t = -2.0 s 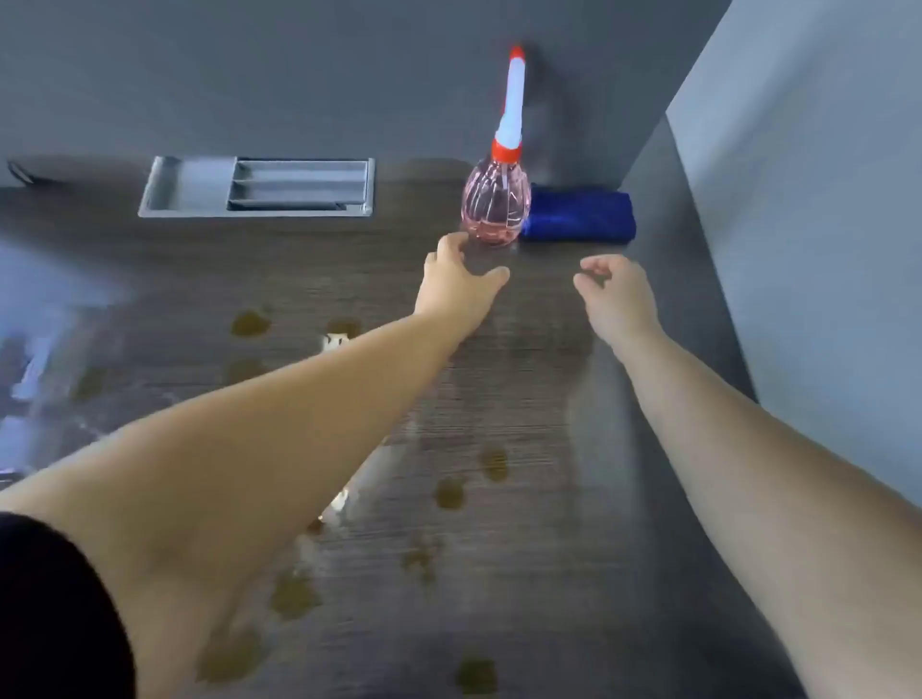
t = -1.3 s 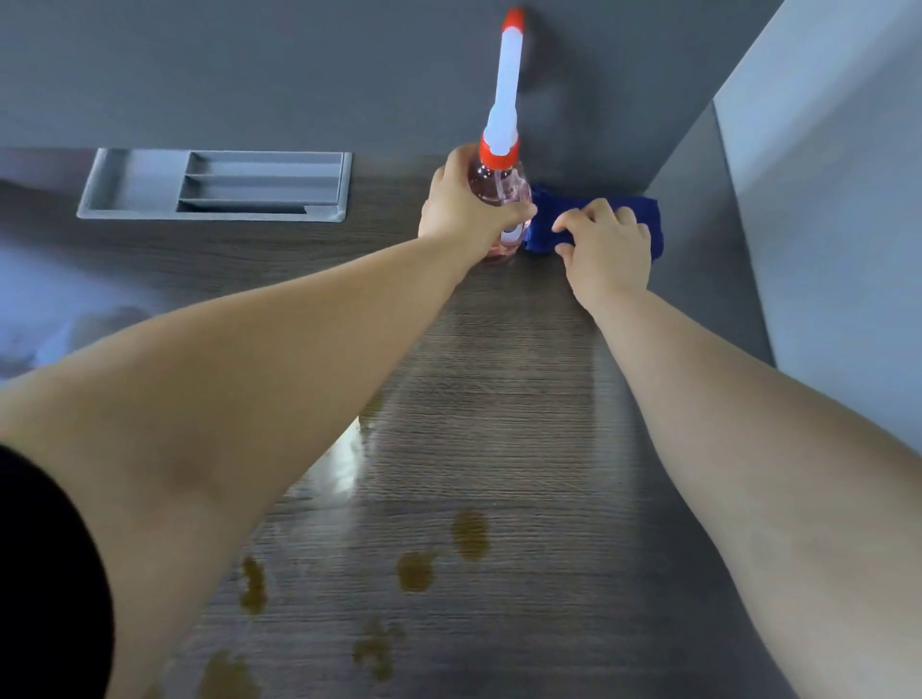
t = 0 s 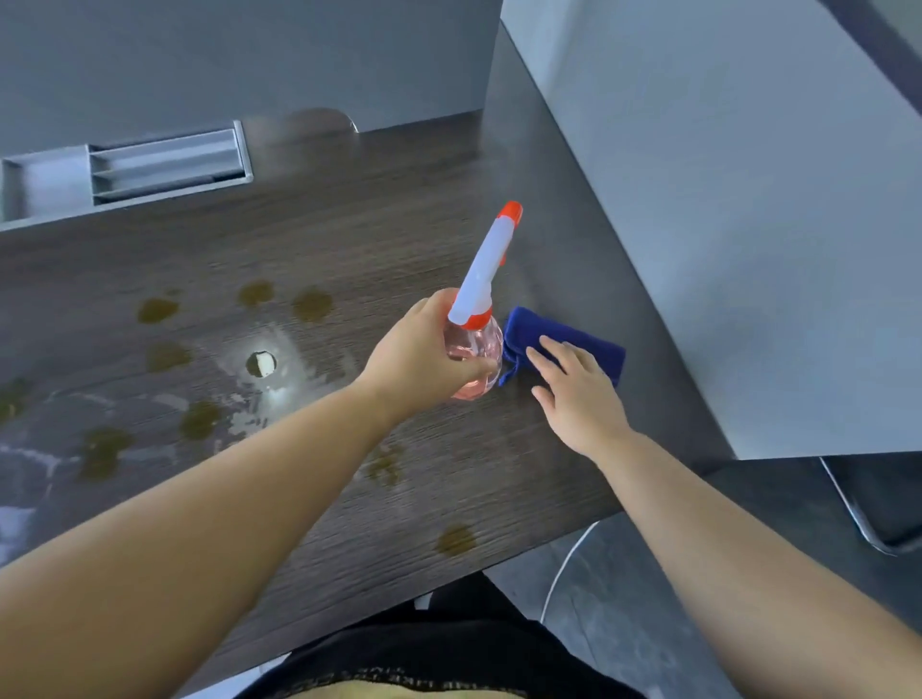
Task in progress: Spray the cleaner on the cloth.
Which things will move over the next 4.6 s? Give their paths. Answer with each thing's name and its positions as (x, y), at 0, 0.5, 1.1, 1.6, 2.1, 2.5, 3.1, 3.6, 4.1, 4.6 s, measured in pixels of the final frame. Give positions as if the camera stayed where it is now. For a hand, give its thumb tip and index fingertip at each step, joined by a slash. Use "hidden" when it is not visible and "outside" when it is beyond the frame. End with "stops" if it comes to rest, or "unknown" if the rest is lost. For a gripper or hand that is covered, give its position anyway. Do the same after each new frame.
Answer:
pink spray bottle: (473, 329) (564, 368) (661, 459) (627, 443) (683, 468) (683, 465) (668, 464) (667, 478) (631, 444) (663, 439)
folded blue cloth: (563, 352) (592, 353) stops
left hand: (493, 363)/(477, 311) (588, 390)/(567, 356) (525, 412)/(496, 362) (515, 436)/(490, 371) stops
right hand: (538, 386)/(534, 349) (532, 340)/(585, 264) (592, 360)/(583, 370) (571, 370)/(568, 373) (610, 389)/(609, 371) (616, 382)/(612, 369) (604, 381)/(600, 364) (588, 390)/(592, 386) (553, 378)/(553, 380) (591, 366)/(595, 370)

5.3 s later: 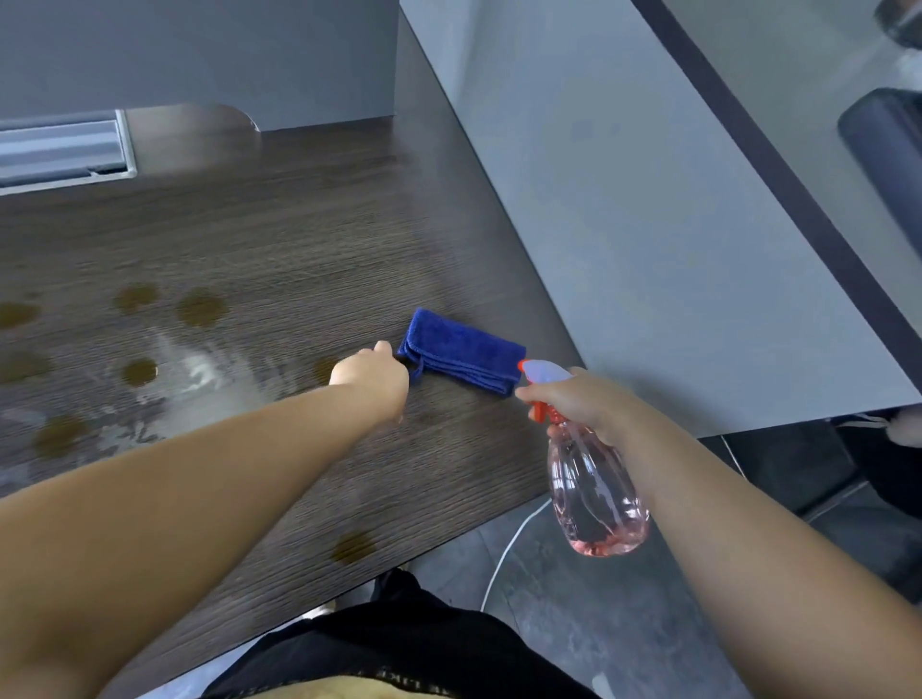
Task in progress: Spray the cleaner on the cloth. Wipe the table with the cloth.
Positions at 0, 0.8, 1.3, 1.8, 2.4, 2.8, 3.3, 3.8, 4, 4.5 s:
pink spray bottle: (585, 464) (573, 402) (508, 254) (496, 244) (497, 234) stops
folded blue cloth: (464, 352) (468, 351) (475, 346) (472, 345) (463, 349) (443, 373) (432, 401) (370, 385) (312, 428) (290, 474)
left hand: (392, 410)/(381, 384) (434, 344)/(423, 302) (422, 335)/(424, 315) (418, 341)/(421, 309) (412, 326)/(422, 313) (346, 341)/(356, 317) (243, 425)/(240, 384) (235, 459)/(232, 403) (230, 467)/(231, 407) (224, 461)/(217, 399)
right hand: (517, 391)/(521, 382) (521, 335)/(521, 325) (490, 209)/(502, 193) (481, 253)/(502, 225) (472, 343)/(474, 312) (453, 412)/(451, 380) (422, 418)/(415, 377) (372, 376)/(369, 339) (319, 424)/(308, 387) (311, 482)/(292, 445)

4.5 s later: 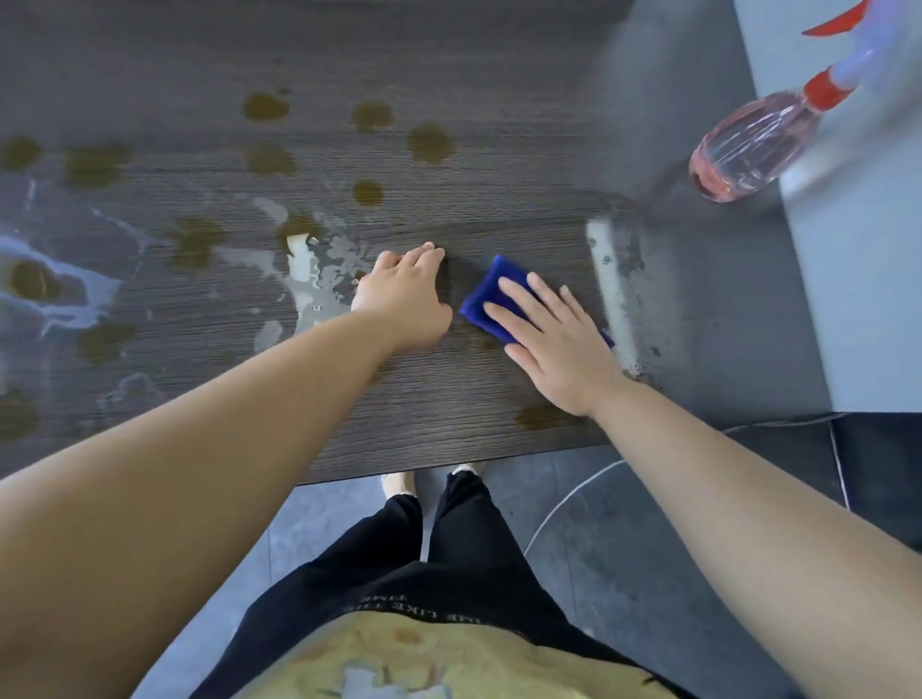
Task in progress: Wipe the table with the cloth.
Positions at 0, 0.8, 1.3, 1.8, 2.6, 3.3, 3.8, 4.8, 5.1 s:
folded blue cloth: (530, 320) (595, 362) (559, 375) (590, 378) (545, 327) (513, 374) (509, 360) (450, 353) (395, 357)
left hand: (441, 299)/(438, 239) (478, 410)/(450, 343) (478, 447)/(436, 381) (459, 446)/(441, 381) (448, 448)/(440, 377) (450, 437)/(440, 376) (445, 433)/(443, 381) (321, 457)/(242, 403) (321, 454)/(244, 410)
right hand: (508, 345)/(490, 306) (557, 369)/(568, 320) (531, 391)/(530, 341) (559, 394)/(561, 343) (514, 339)/(513, 289) (484, 397)/(478, 345) (481, 375)/(472, 327) (420, 369)/(414, 318) (368, 378)/(354, 331)

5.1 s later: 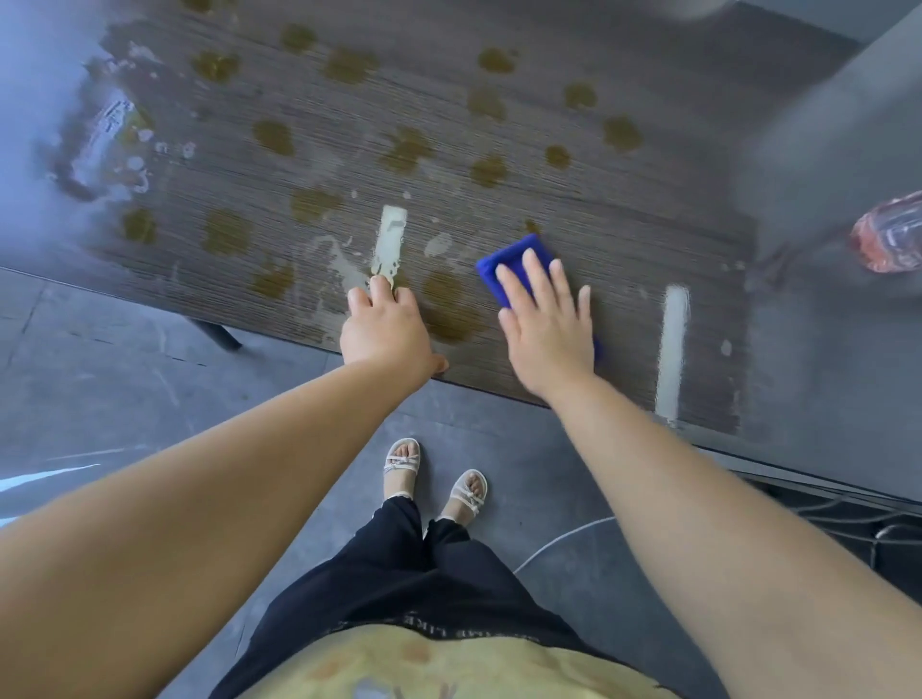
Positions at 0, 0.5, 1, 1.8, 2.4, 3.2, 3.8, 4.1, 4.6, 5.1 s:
folded blue cloth: (536, 300) (547, 255) (563, 284) (500, 315) (476, 293) (510, 286) (463, 276) (484, 286) (489, 281) (447, 266)
left hand: (451, 356)/(398, 297) (448, 354)/(398, 293) (450, 350)/(398, 283) (390, 351)/(356, 291) (397, 355)/(358, 292) (383, 365)/(359, 287) (336, 338)/(333, 291) (314, 339)/(305, 298) (313, 339)/(307, 293) (264, 321)/(248, 291)
right hand: (507, 310)/(506, 266) (517, 260)/(517, 216) (532, 293)/(537, 249) (470, 328)/(467, 285) (441, 301)/(445, 256) (481, 295)/(477, 256) (421, 274)/(440, 226) (454, 303)/(447, 262) (461, 294)/(454, 257) (417, 271)/(420, 223)

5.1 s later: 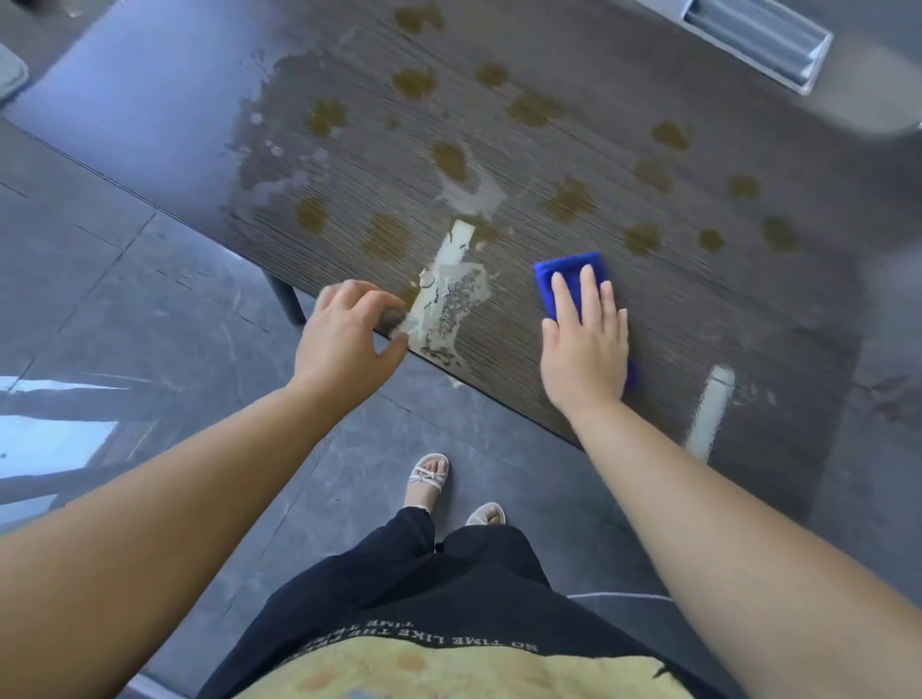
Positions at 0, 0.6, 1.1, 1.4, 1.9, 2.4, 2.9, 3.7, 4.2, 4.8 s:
folded blue cloth: (582, 321) (486, 295) (466, 277) (507, 254) (537, 283) (543, 302) (501, 281) (456, 264) (407, 233) (385, 209)
left hand: (405, 333)/(394, 299) (406, 329)/(361, 263) (405, 331)/(360, 272) (406, 327)/(359, 269) (405, 329)/(359, 269) (404, 331)/(358, 265) (370, 305)/(356, 259) (290, 262)/(251, 189) stops
right hand: (551, 319)/(566, 274) (451, 308)/(452, 263) (429, 291)/(429, 249) (475, 260)/(475, 217) (504, 285)/(512, 242) (507, 310)/(512, 264) (456, 275)/(478, 229) (425, 279)/(422, 241) (375, 248)/(371, 209) (345, 215)/(353, 173)

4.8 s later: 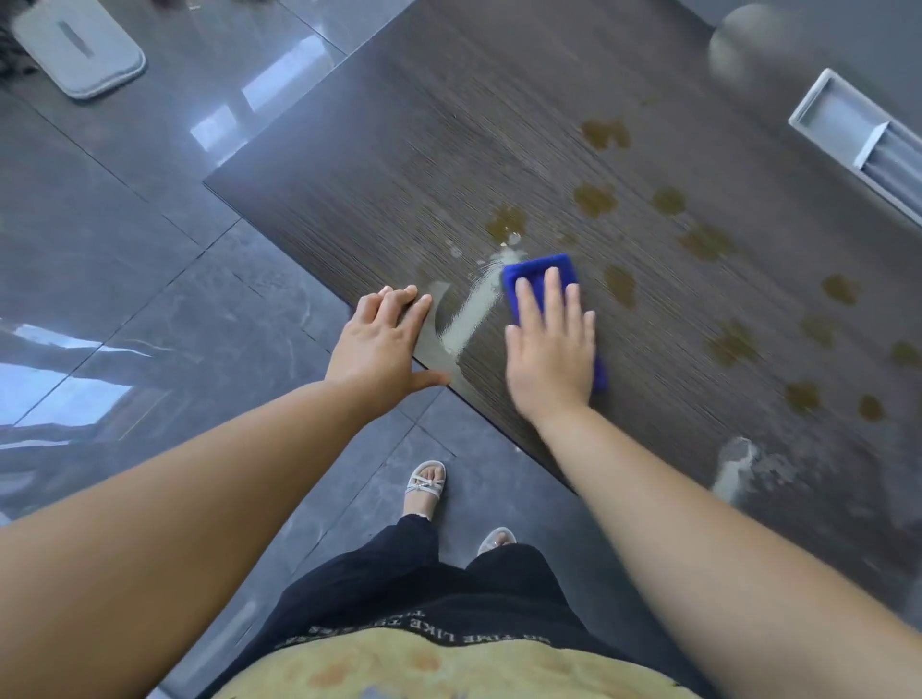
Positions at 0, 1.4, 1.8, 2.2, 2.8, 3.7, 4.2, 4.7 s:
folded blue cloth: (552, 324) (519, 284) (528, 248) (527, 268) (556, 299) (635, 338) (644, 321) (634, 336)
left hand: (454, 375)/(427, 284) (413, 319)/(414, 252) (417, 318)/(415, 248) (416, 315)/(415, 246) (410, 317)/(412, 252) (505, 379)/(493, 268) stops
right hand: (511, 324)/(523, 281) (478, 287)/(487, 241) (494, 248)/(505, 200) (495, 280)/(492, 236) (523, 304)/(529, 258) (603, 333)/(610, 291) (611, 313)/(621, 272) (602, 334)/(611, 292)

